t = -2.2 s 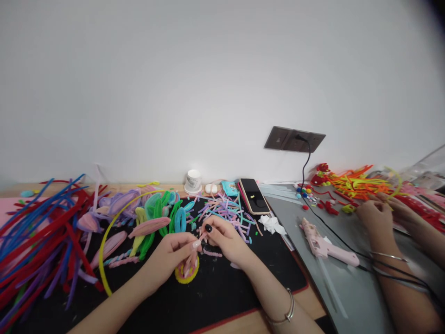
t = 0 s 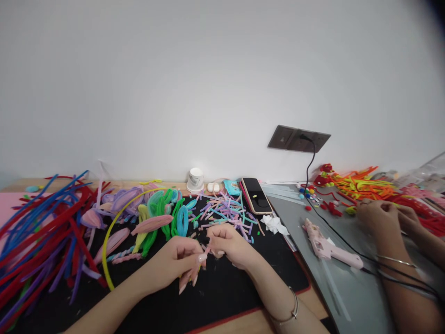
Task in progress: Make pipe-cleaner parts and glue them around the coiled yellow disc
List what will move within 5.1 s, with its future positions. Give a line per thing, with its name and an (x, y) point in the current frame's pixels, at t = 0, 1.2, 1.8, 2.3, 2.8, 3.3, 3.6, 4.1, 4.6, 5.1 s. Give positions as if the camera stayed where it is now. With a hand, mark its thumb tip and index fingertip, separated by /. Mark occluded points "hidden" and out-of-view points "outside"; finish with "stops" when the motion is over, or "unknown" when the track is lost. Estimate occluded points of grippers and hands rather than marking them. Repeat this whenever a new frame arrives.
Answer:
pink pipe cleaner: (207, 250) (199, 235) (198, 237) (203, 239) (200, 241) (204, 246) (204, 251) (204, 246) (203, 241) (205, 251)
left hand: (207, 256)/(198, 273) (195, 228)/(198, 234) (196, 227)/(191, 243) (200, 231)/(194, 249) (201, 239)/(196, 248) (204, 249)/(199, 254) (204, 252)/(198, 257) (205, 249)/(196, 255) (204, 240)/(200, 254) (208, 256)/(199, 261)
right hand: (206, 244)/(216, 250) (205, 236)/(208, 241) (205, 236)/(199, 236) (201, 242)/(199, 240) (208, 238)/(202, 239) (210, 241)/(209, 247) (208, 243)/(209, 249) (205, 243)/(211, 246) (205, 237)/(209, 244) (202, 247)/(212, 253)

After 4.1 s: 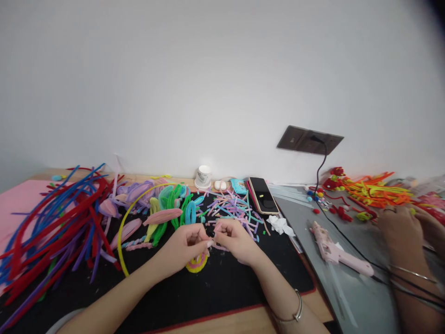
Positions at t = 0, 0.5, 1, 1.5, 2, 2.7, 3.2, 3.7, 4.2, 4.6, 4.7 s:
left hand: (213, 243)/(204, 248) (213, 234)/(208, 247) (216, 249)/(207, 254) (208, 242)/(206, 254) (214, 238)/(209, 251) (211, 235)/(210, 247) (211, 237)/(205, 249) (212, 231)/(209, 243) (214, 237)/(203, 248) stops
right hand: (213, 237)/(219, 241) (213, 231)/(217, 239) (210, 241)/(220, 248) (214, 238)/(219, 243) (213, 233)/(217, 244) (215, 229)/(220, 239) (216, 229)/(221, 240) (216, 227)/(219, 238) (213, 232)/(216, 242) stops

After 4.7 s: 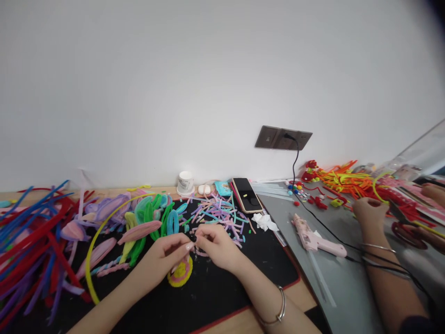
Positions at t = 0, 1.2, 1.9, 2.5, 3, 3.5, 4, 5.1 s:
left hand: (194, 245)/(189, 258) (189, 236)/(189, 254) (188, 244)/(189, 254) (189, 246)/(190, 256) (190, 236)/(188, 251) (189, 247)/(191, 255) (192, 239)/(190, 253) (193, 242)/(188, 255)

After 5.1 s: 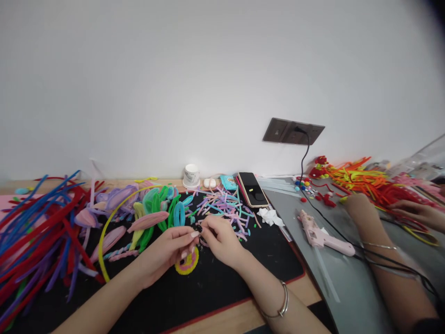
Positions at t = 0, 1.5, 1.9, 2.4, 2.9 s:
pink pipe cleaner: (198, 232) (199, 233) (198, 233) (199, 228) (201, 241)
right hand: (204, 229)/(208, 237) (201, 232)/(208, 239) (203, 230)/(209, 240) (206, 220)/(204, 229) (201, 235)/(209, 239)

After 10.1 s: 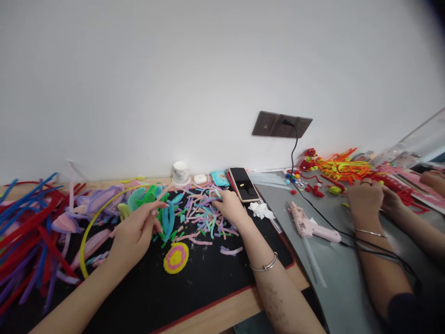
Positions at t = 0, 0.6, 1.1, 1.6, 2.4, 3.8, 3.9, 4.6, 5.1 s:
pink pipe cleaner: (165, 192) (161, 189) (158, 188) (155, 188) (156, 187) (161, 185) (163, 185) (172, 198) (172, 203)
short light blue pipe-cleaner piece: (218, 194) (233, 184) (211, 202) (228, 188) (234, 184) (226, 200) (222, 202) (209, 204) (202, 208)
left hand: (156, 214)/(165, 207) (154, 214)/(162, 203) (155, 213)/(162, 198) (152, 214)/(161, 196) (144, 214)/(160, 197) (148, 212)/(163, 195) (149, 210)/(164, 195) (173, 224)/(179, 208) (170, 215)/(177, 221)
right hand: (215, 202)/(213, 202) (227, 187)/(225, 191) (207, 216)/(201, 201) (223, 189)/(218, 187) (229, 183)/(222, 177) (228, 207)/(220, 208) (229, 209)/(222, 212) (188, 215)/(191, 212) (197, 199)/(192, 216)

